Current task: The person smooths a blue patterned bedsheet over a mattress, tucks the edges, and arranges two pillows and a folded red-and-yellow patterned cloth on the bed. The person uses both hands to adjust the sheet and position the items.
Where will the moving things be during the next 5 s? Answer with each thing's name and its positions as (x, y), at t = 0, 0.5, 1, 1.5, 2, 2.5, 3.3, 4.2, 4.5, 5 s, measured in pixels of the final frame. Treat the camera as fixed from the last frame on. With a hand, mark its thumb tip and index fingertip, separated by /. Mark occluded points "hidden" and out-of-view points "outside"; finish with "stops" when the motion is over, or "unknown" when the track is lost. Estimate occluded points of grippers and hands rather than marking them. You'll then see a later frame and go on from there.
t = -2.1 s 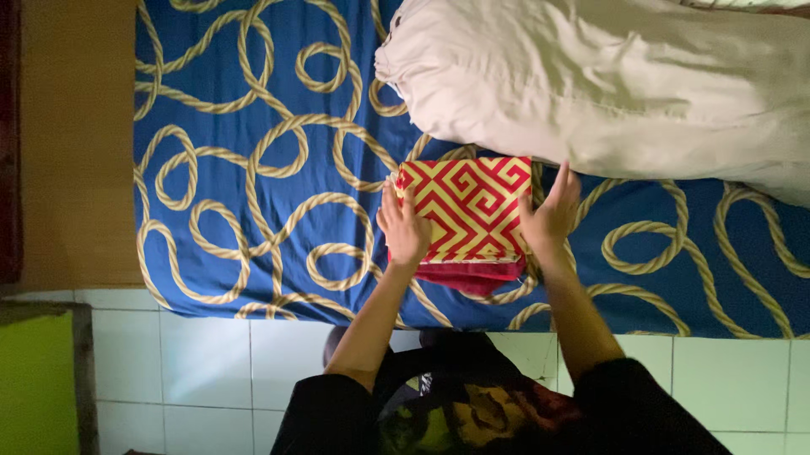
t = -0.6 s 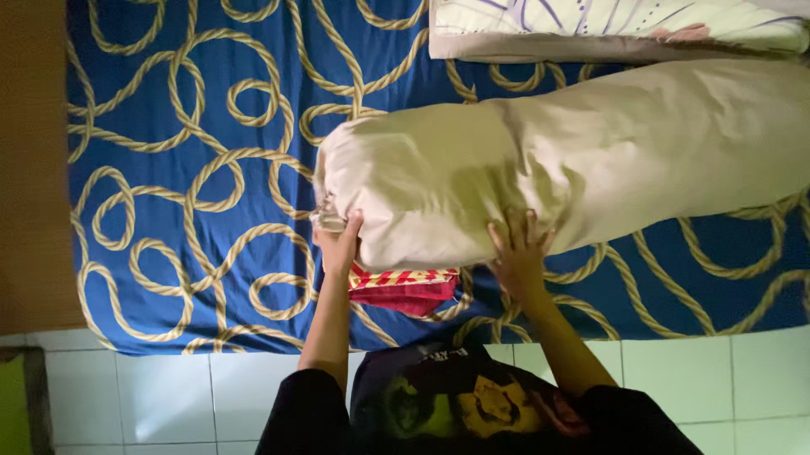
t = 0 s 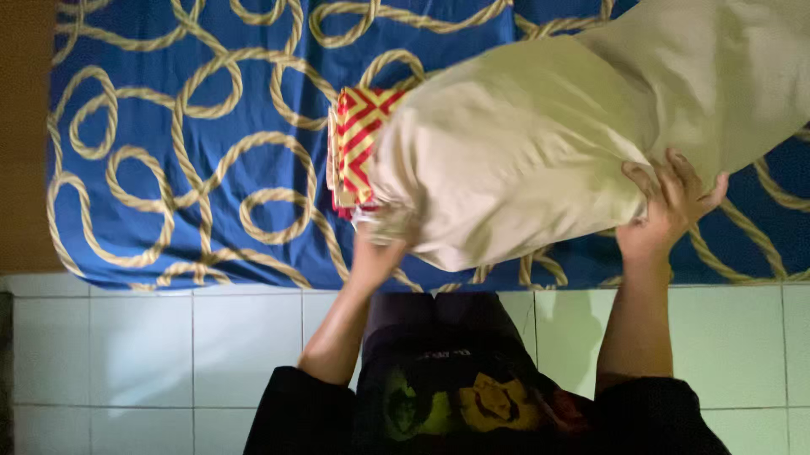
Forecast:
long beige bolster pillow: (620, 120) (634, 157) (635, 135) (626, 127) (637, 142) (688, 120) (648, 152) (642, 156) stops
folded red-and-yellow cloth stack: (364, 142) (364, 142) (397, 152) (347, 163) stops
left hand: (409, 229)/(407, 214) (352, 220)/(350, 226) (362, 154)/(341, 144) (366, 210)/(350, 199) (434, 225)/(432, 210) (503, 234)/(512, 204) (509, 254)/(522, 236) (496, 247)/(498, 231) (486, 250)/(499, 228) (428, 220)/(429, 203)
right hand: (623, 194)/(625, 173) (640, 248)/(625, 225) (650, 171)/(669, 138) (638, 175)/(703, 167) (514, 252)/(516, 261) (549, 209)/(552, 212) (549, 269)/(553, 253) (506, 248)/(543, 243) (522, 250)/(557, 231) (533, 283)/(543, 268)

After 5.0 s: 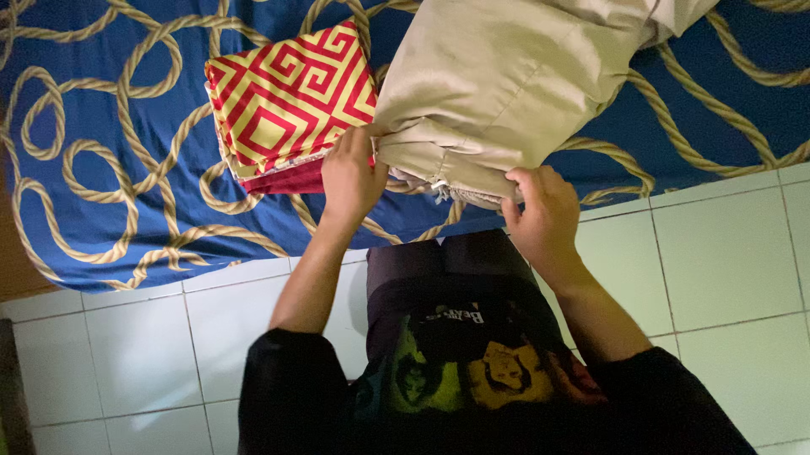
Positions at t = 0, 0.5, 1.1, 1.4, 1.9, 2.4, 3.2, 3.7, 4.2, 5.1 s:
long beige bolster pillow: (589, 19) (590, 13) (589, 16) (589, 12) (586, 2) (564, 18) (524, 44) (446, 91) (445, 87) outside
left hand: (384, 151)/(380, 130) (428, 169)/(388, 129) (358, 166)/(355, 146) (392, 176)/(383, 155) (403, 122)/(366, 77) (263, 5)/outside (371, 57)/(361, 55) (259, 89)/(243, 81) (398, 178)/(413, 179) outside
right hand: (503, 199)/(508, 177) (449, 203)/(470, 154) (531, 184)/(534, 156) (492, 196)/(515, 164) (560, 138)/(576, 78) (431, 145)/(420, 115) outside/(757, 6) (555, 146)/(623, 158) (423, 54)/outside outside

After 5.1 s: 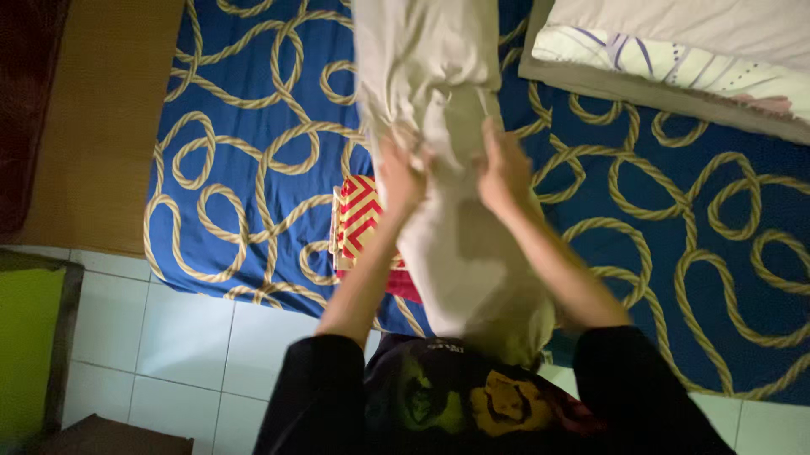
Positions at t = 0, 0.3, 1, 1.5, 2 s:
long beige bolster pillow: (437, 126) (446, 123) (354, 118) (355, 122) (302, 115)
left hand: (431, 147)/(402, 119) (437, 196)/(402, 168) (277, 110)/(249, 86) (296, 134)/(265, 129) (256, 147)/(229, 139)
right hand: (480, 155)/(487, 123) (462, 165)/(491, 126) (394, 118)/(408, 99) (388, 101)/(388, 117) (337, 103)/(351, 82)

